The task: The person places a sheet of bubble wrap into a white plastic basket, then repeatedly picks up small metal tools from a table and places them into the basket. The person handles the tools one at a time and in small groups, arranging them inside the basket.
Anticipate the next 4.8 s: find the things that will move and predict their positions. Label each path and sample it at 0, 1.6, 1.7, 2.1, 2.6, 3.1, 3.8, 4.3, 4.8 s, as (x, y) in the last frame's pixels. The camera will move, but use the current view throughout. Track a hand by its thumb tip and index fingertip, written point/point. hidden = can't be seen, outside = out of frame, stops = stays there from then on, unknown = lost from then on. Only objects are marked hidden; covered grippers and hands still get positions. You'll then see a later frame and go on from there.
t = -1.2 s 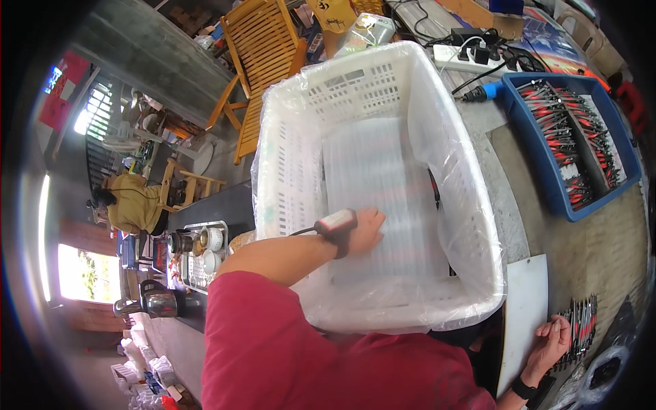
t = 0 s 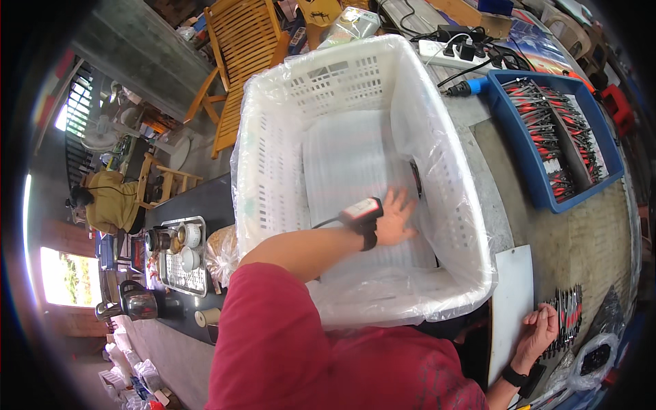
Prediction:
left hand: (411, 234)/(411, 199) (369, 168)/(355, 151) stops

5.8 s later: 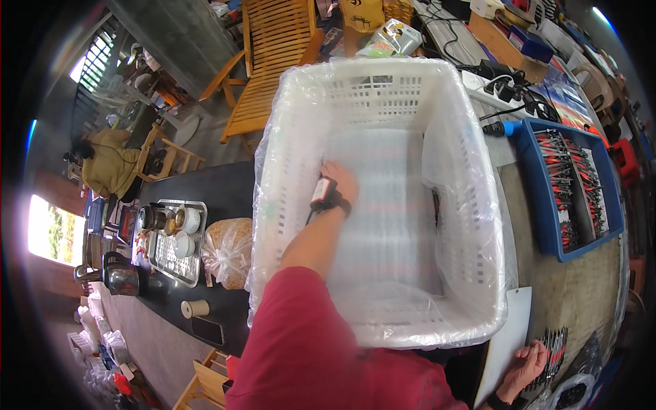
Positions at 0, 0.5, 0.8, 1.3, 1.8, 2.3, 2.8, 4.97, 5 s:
slim red and black metal tool: hidden hidden hidden hidden hidden (545, 357) (544, 347) (418, 144) (418, 145)
left hand: (347, 175)/(339, 171) (354, 176)/(342, 174) (356, 179)/(340, 172) (345, 173)/(339, 172) (492, 165)/(487, 165) (540, 347)/(542, 339) (532, 349)/(534, 339) (419, 148)/(414, 154) (421, 149)/(414, 154)
right hand: (538, 347)/(537, 342) (538, 346)/(536, 341) (538, 346)/(536, 342) (530, 344)/(530, 340) (522, 338)/(518, 332) (551, 375)/(553, 375) (539, 371)/(542, 374) (510, 352)/(508, 354) (510, 352)/(508, 354)

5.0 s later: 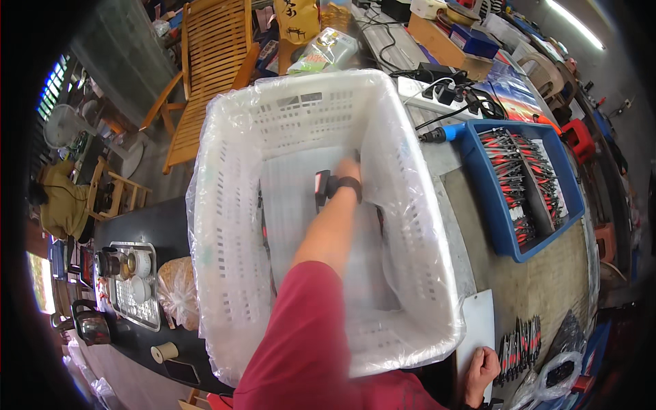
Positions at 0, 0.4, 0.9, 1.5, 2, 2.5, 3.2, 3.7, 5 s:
slim red and black metal tool: (357, 157) (349, 153) (299, 155) (298, 157) (279, 168) (292, 165) (313, 158) (360, 155) (371, 151)
left hand: (360, 161)/(354, 167) (349, 161)/(348, 165) (301, 166)/(299, 165) (302, 169)/(300, 170) (288, 179)/(276, 180) (296, 179)/(289, 178) (311, 172)/(309, 171) (358, 163)/(354, 165) (365, 153)/(365, 156)

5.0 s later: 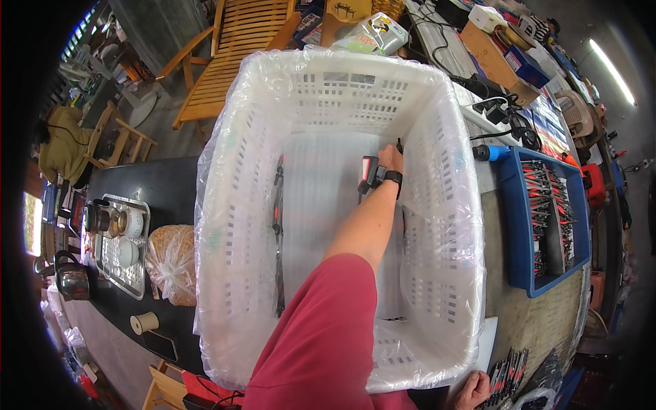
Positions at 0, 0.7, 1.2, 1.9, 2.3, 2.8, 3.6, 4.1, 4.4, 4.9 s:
slim red and black metal tool: hidden hidden hidden hidden hidden hidden (510, 370) (507, 366) (516, 374) (520, 397)
left hand: (394, 149)/(394, 152) (392, 147)/(391, 150) (363, 138)/(359, 138) (312, 249)/(306, 245) (309, 248)/(304, 243) (328, 220)/(326, 201) (459, 158)/(452, 150) (513, 265)/(515, 255) (526, 326)/(535, 320) (507, 385)/(514, 386)
right hand: (474, 375)/(472, 374) (474, 374)/(473, 373) (472, 370)/(471, 369) (473, 369)/(472, 367) (472, 368)/(472, 366) (470, 369)/(470, 367) (506, 393)/(509, 391) (501, 383)/(503, 385) (510, 391)/(513, 392) (506, 405)/(522, 405)

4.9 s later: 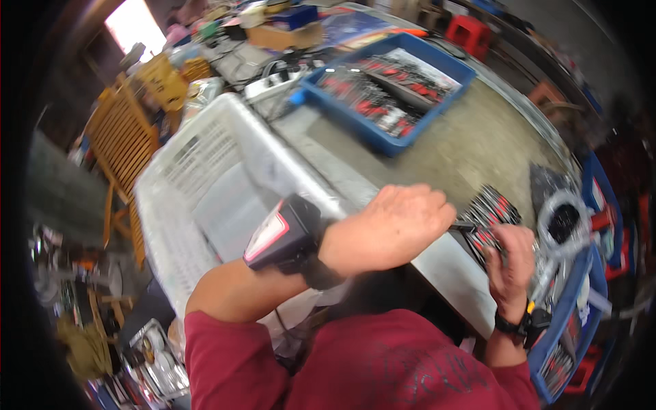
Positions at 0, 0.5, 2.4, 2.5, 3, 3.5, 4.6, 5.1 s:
slim red and black metal tool: (460, 225) (219, 133) (259, 161) (259, 161) hidden hidden hidden hidden
slim red and black metal tool: hidden hidden hidden hidden hidden (491, 211) (293, 76) (242, 160)
left hand: (429, 226)/(438, 221) (220, 143)/(221, 146) (250, 162)/(251, 164) (246, 160)/(248, 162) (231, 106)/(234, 104) (335, 143)/(338, 135) (285, 98)/(290, 92) (243, 166)/(244, 169)
right hand: (486, 245)/(495, 230) (451, 247)/(451, 238) (455, 251)/(454, 245) (455, 250)/(453, 243) (482, 248)/(483, 242) (508, 228)/(512, 226) (465, 245)/(470, 227) (456, 247)/(455, 240)

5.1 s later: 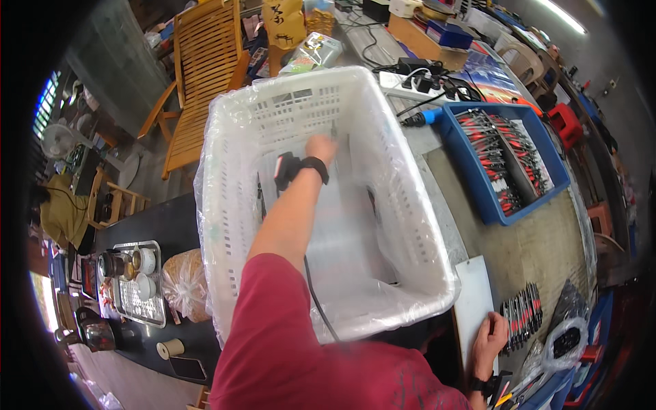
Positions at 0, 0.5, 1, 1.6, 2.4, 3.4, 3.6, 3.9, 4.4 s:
slim red and black metal tool: (334, 136) (344, 145) (344, 143) hidden hidden hidden hidden hidden (343, 157)
slim red and black metal tool: hidden hidden hidden hidden (528, 300) (527, 310) (516, 149) (352, 112) (334, 147)
left hand: (332, 143)/(330, 146) (346, 152)/(342, 156) (348, 149)/(340, 152) (338, 140)/(335, 142) (452, 153)/(451, 148) (513, 297)/(518, 289) (486, 145)/(482, 145) (350, 115)/(349, 122) (334, 155)/(334, 161)
right hand: (488, 323)/(490, 317) (490, 326)/(491, 321) (490, 327)/(491, 322) (487, 326)/(489, 320) (531, 321)/(535, 319) (510, 336)/(535, 323) (504, 326)/(517, 313) (488, 324)/(492, 317) (492, 325)/(492, 320)

